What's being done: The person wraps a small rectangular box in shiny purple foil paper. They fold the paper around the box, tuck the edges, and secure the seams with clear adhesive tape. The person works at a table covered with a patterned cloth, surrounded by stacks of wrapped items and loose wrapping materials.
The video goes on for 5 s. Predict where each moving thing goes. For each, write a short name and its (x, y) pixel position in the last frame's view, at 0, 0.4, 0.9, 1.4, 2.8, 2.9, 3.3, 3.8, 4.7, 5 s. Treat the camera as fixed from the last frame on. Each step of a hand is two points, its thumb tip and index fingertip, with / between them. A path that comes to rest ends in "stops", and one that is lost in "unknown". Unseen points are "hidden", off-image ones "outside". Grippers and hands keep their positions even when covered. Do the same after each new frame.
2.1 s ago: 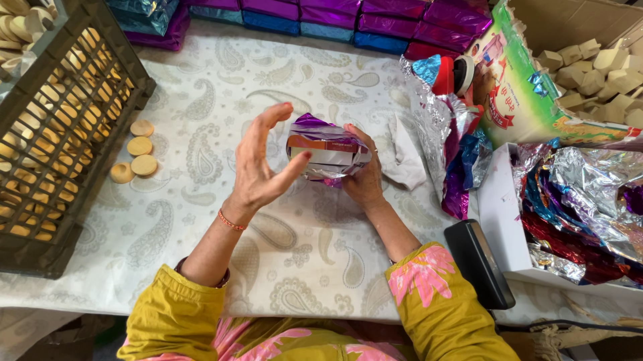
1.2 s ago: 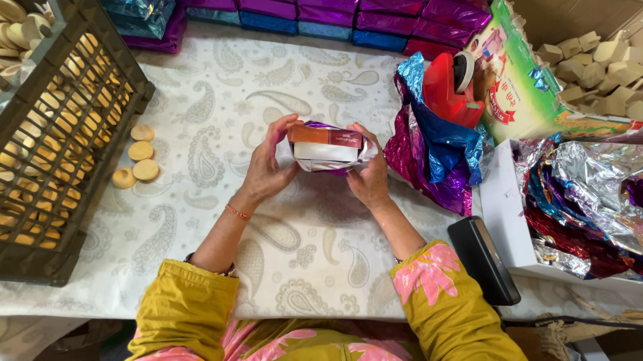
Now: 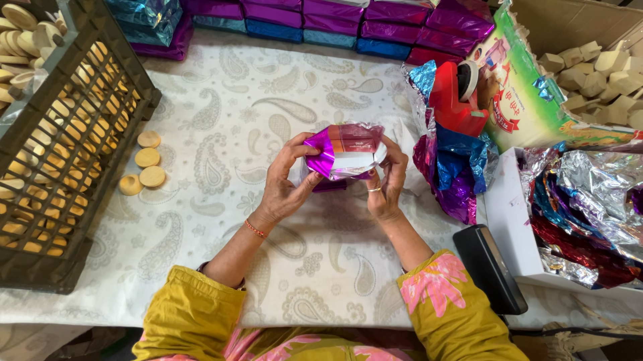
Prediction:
left hand: (325, 174)/(317, 151) (325, 173)/(317, 151) (319, 172)/(315, 156) (324, 165)/(314, 164) (319, 138)/(307, 126) (319, 140)/(303, 127) (322, 152)/(311, 142) (327, 156)/(315, 145) (333, 170)/(325, 157) (336, 170)/(326, 134)
right hand: (368, 174)/(384, 143) (368, 172)/(380, 143) (360, 169)/(365, 150) (355, 161)/(361, 158) (383, 130)/(377, 104) (384, 125)/(383, 106) (396, 133)/(375, 136) (382, 161)/(382, 146) (363, 168)/(369, 159) (363, 171)/(379, 144)

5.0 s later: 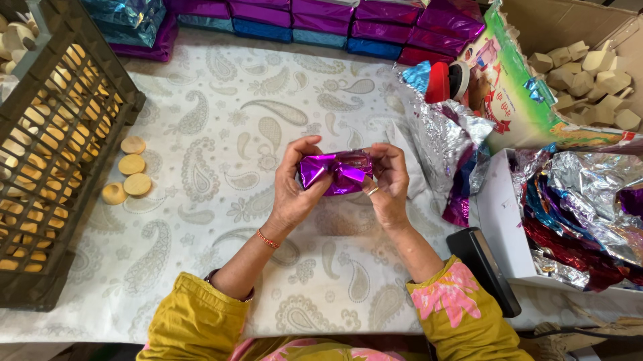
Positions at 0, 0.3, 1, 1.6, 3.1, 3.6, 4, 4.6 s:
left hand: (329, 177)/(318, 140) (328, 177)/(331, 157) (328, 176)/(329, 159) (321, 182)/(312, 169) (315, 179)/(329, 178) (316, 181)/(327, 178) (326, 183)/(322, 174) (320, 170)/(322, 165)
right hand: (356, 178)/(373, 149) (355, 176)/(357, 158) (349, 179)/(359, 149) (352, 174)/(360, 156) (360, 177)/(355, 172) (355, 176)/(357, 165) (354, 173)/(359, 166) (361, 168)/(364, 159)

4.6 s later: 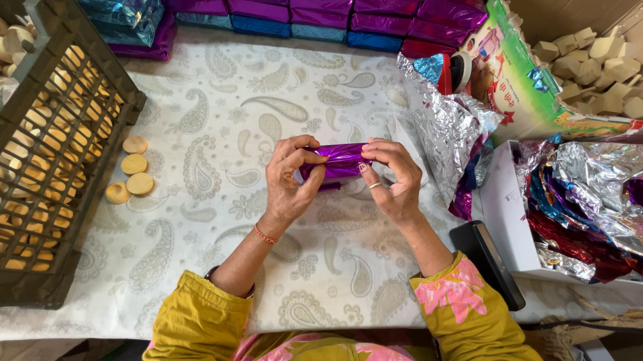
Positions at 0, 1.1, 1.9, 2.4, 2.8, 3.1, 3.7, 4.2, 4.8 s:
right hand: (362, 163)/(365, 154) (365, 163)/(368, 161) (362, 172)/(364, 159) (350, 175)/(353, 152) (350, 172)/(352, 158) (350, 173)/(350, 161) (417, 140)/(421, 128) (357, 157)/(354, 140) (359, 159)/(355, 151)

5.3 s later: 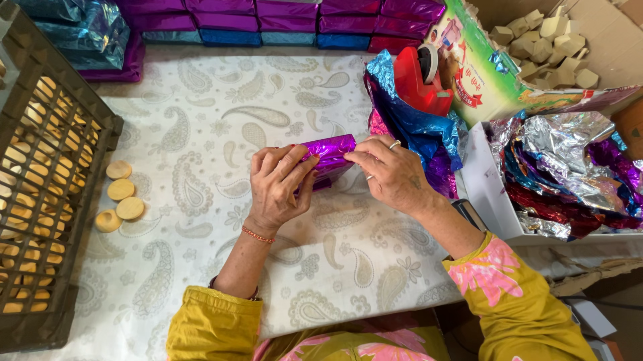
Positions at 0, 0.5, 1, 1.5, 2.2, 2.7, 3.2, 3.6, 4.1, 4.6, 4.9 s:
loose purple, blue and silver foil sheets: (417, 130) (417, 130) (417, 130) (417, 130) (417, 130) (400, 134) stops
right hand: (368, 166)/(349, 154) (358, 147)/(352, 136) (351, 150)/(349, 146) (357, 155)/(349, 148) (480, 61)/(477, 61) (377, 147)/(377, 137) (443, 83)/(445, 85) (438, 83)/(440, 86) (445, 88)/(444, 85) (444, 98)/(446, 97) (443, 99)/(445, 101)

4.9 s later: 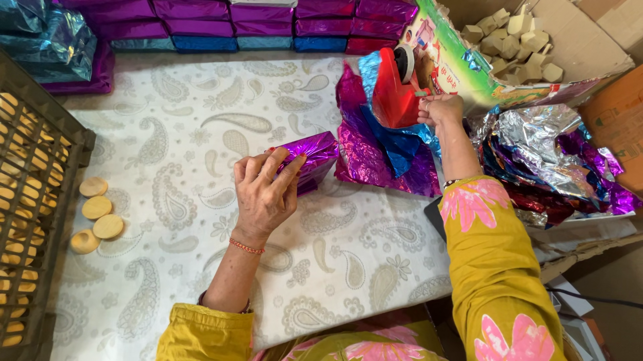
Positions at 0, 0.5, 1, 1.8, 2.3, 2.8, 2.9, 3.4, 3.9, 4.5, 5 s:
box in purple foil: (305, 158) (303, 158) (297, 158) (300, 158) (304, 159) (307, 160) (306, 158) (314, 167) (315, 164) (300, 158) (278, 144)
strip of clear tape: (419, 89) (419, 91) (315, 153) (313, 158) (315, 162) hidden hidden hidden hidden hidden hidden
left hand: (292, 170)/(303, 156) (294, 169)/(299, 155) (297, 179)/(303, 159) (302, 180)/(305, 163) (301, 179)/(305, 163) (299, 179)/(305, 161) (299, 178)/(305, 160) (319, 183)/(294, 154) (318, 187)/(281, 145) (303, 176)/(277, 155) (248, 152)/(254, 147)
right hand: (422, 99)/(424, 100) (423, 91)/(424, 91) (322, 149)/(320, 147) (319, 155)/(329, 156) (323, 162)/(340, 162) (347, 142)/(345, 127) (331, 147)/(327, 133) (340, 162)/(335, 149) (355, 160)/(359, 138) (348, 159)/(352, 141) (347, 160)/(347, 145)

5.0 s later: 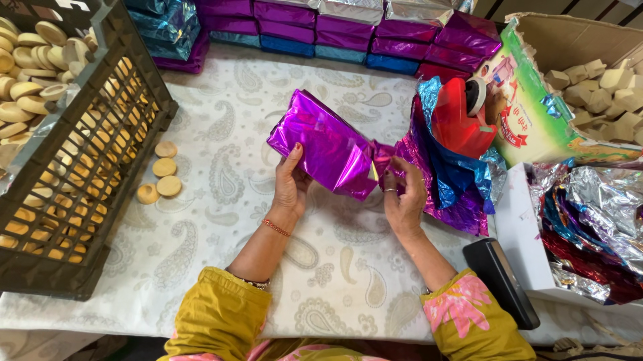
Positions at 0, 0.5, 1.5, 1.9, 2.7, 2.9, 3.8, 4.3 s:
box in purple foil: (327, 144) (336, 139) (378, 146) (369, 167) (373, 187) (372, 189) (376, 193) (381, 195)
left hand: (298, 146)/(305, 143) (305, 153)/(308, 146) (314, 159)/(300, 132) (348, 188)/(336, 145) (346, 201)/(356, 166) (353, 206)/(362, 179) (364, 199)/(365, 168) (356, 204)/(358, 178)
right hand: (389, 174)/(393, 160) (347, 197)/(342, 187) (396, 171)/(401, 162) (381, 192)/(392, 164) (368, 207)/(371, 173) (359, 206)/(368, 171) (364, 207)/(379, 169) (364, 206)/(385, 166)

